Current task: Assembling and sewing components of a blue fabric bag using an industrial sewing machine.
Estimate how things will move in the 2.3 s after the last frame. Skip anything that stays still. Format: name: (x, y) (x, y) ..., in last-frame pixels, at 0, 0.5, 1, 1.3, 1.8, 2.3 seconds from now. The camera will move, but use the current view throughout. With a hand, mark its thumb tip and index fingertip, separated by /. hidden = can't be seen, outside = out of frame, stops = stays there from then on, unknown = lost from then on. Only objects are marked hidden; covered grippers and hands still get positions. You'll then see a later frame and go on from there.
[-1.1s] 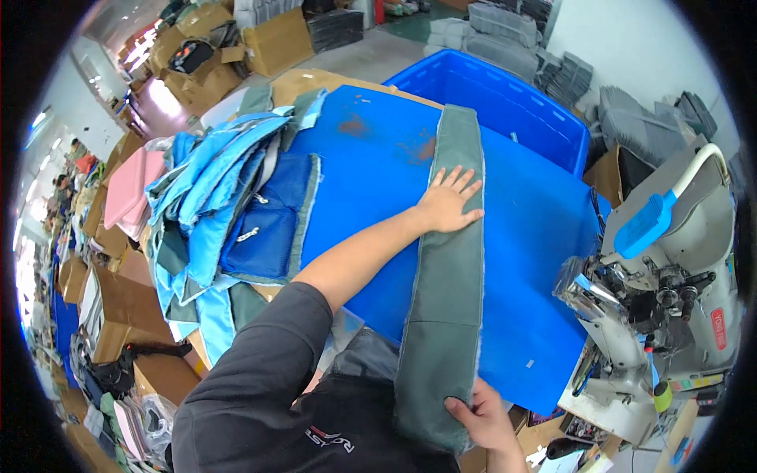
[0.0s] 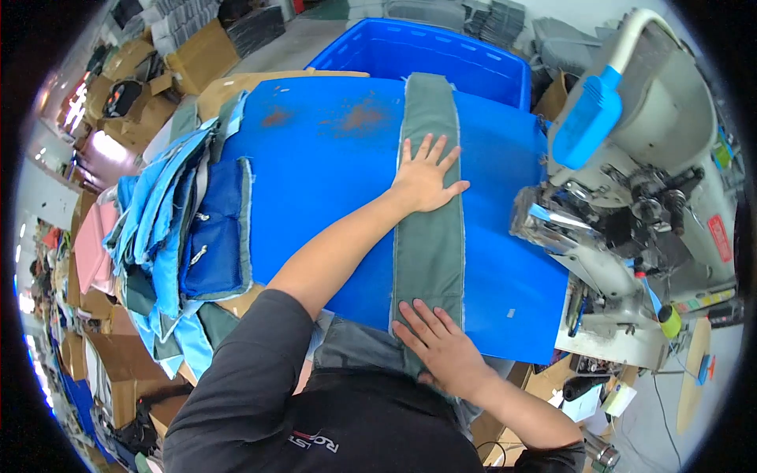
long gray-green fabric strip: (429, 236) (460, 253) stops
light blue binding tape: (652, 296) (652, 296) (642, 278) (645, 274) (652, 290) (652, 290)
left hand: (467, 188)/(456, 148) (470, 229)/(467, 192) (524, 215)/(518, 210) (520, 206)/(516, 200) outside (461, 240)/(462, 195)
right hand: (412, 370)/(397, 325) (442, 367)/(445, 349) (639, 283)/(644, 279) (640, 280)/(649, 274) (385, 327)/(410, 272) (384, 344)/(406, 284)

